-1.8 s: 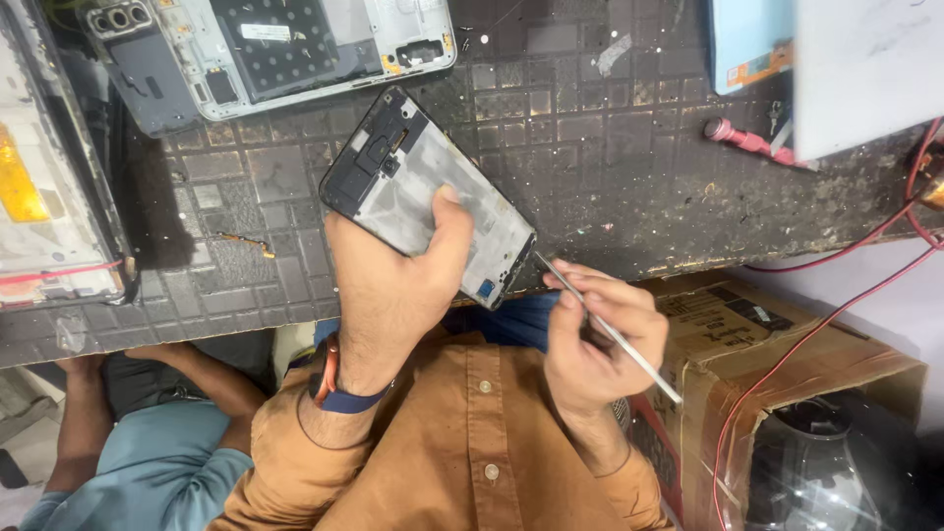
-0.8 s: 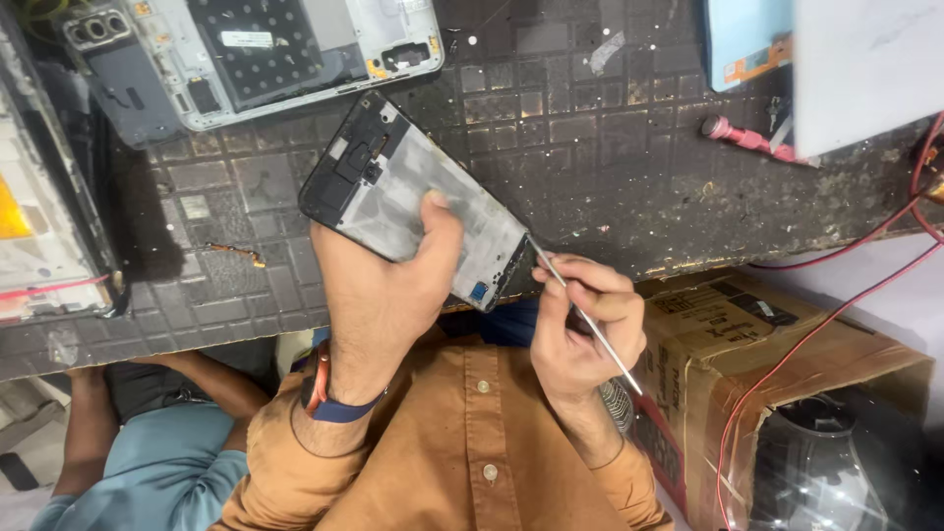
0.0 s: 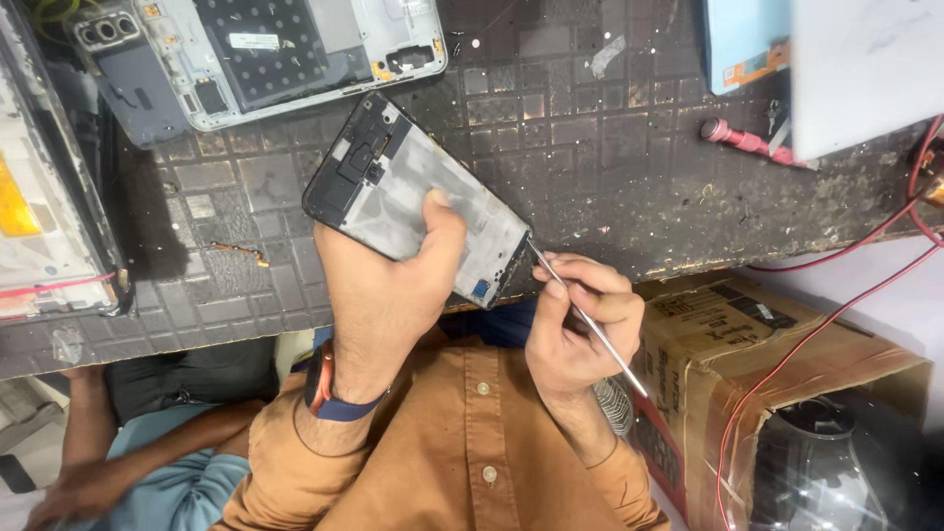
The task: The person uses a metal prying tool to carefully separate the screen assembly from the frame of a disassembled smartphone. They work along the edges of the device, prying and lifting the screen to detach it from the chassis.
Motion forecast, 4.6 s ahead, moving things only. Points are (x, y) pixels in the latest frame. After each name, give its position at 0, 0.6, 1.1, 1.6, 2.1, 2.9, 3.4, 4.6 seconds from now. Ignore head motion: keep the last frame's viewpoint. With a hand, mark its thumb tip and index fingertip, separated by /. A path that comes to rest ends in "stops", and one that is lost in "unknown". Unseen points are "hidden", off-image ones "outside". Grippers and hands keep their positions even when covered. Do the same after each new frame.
thin metal prying tool: (587, 317) (581, 317) (588, 319) (572, 328) (552, 333) (560, 331) (590, 324) (541, 258)
right hand: (554, 274)/(579, 292) (555, 270)/(577, 291) (553, 272)/(576, 296) (542, 273)/(567, 301) (536, 267)/(547, 295) (536, 263)/(551, 288) (552, 270)/(574, 285) (527, 251)/(546, 241)

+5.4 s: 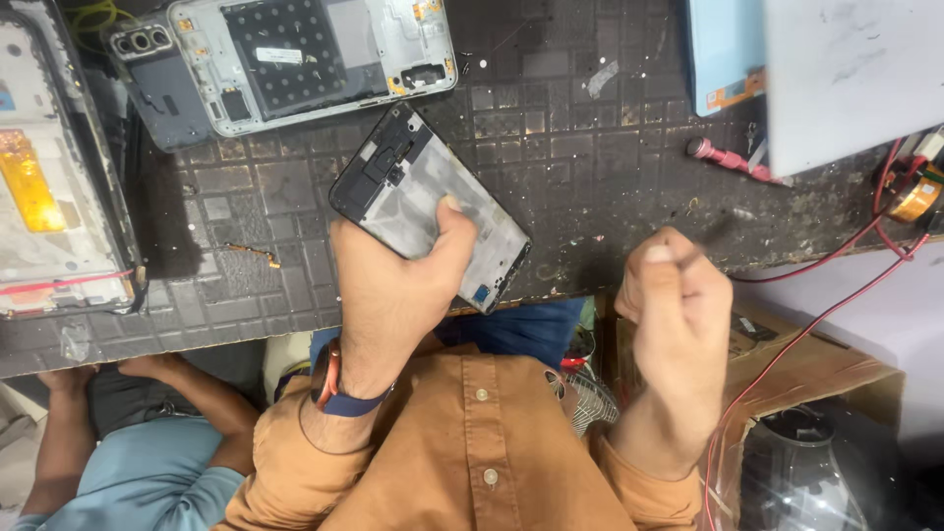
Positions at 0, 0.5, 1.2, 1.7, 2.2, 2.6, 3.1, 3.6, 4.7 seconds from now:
black and silver phone screen frame: (431, 207) (427, 210) (451, 210) (453, 211) (452, 213) (453, 212) (454, 216) (452, 217) (464, 237)
thin metal prying tool: (690, 257) (643, 201) (599, 352) (628, 272) (623, 271) (616, 297) (613, 275) (614, 262) (594, 201)
left hand: (457, 207)/(449, 207) (450, 206)/(443, 197) (473, 191)/(457, 181) (473, 193)/(454, 180) (472, 193)/(455, 184) (473, 192)/(454, 180) (469, 203)/(454, 186) (469, 201)/(456, 189) (480, 214)/(467, 192)
right hand: (652, 248)/(637, 278) (645, 222)/(642, 224) (557, 315)/(585, 321) (578, 278)/(594, 265) (571, 274)/(588, 264) (562, 278)/(581, 271) (560, 265)/(577, 257) (556, 261)/(572, 251) (530, 207)/(544, 195)

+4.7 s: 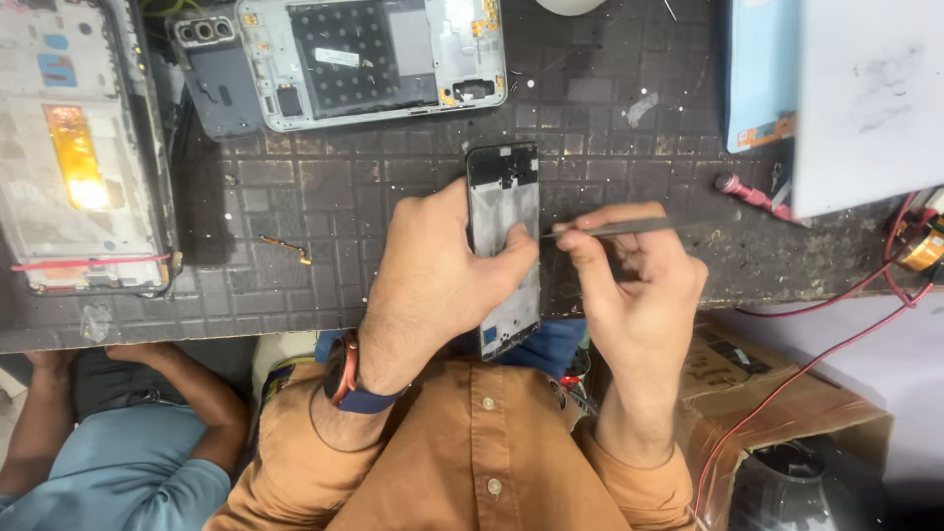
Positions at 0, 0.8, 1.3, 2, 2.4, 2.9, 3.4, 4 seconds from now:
black and silver phone screen frame: (504, 249) (512, 261) (521, 324) (609, 372) (475, 307) (475, 281) stops
thin metal prying tool: (637, 226) (685, 151) (645, 219) (661, 150) (764, 202) (647, 255) (645, 253) (651, 268)
left hand: (524, 228)/(511, 205) (529, 240)/(515, 214) (545, 321)/(524, 303) (606, 392)/(664, 324) (559, 333)/(512, 245) (536, 310)/(499, 236) (536, 307)/(504, 236) (529, 302)/(495, 231)
right hand: (572, 226)/(587, 215) (596, 142)/(620, 141) (598, 253)/(591, 245) (646, 210)/(608, 224) (721, 219)/(685, 216) (608, 261)/(613, 252) (604, 262)/(616, 252) (606, 263)/(620, 256)

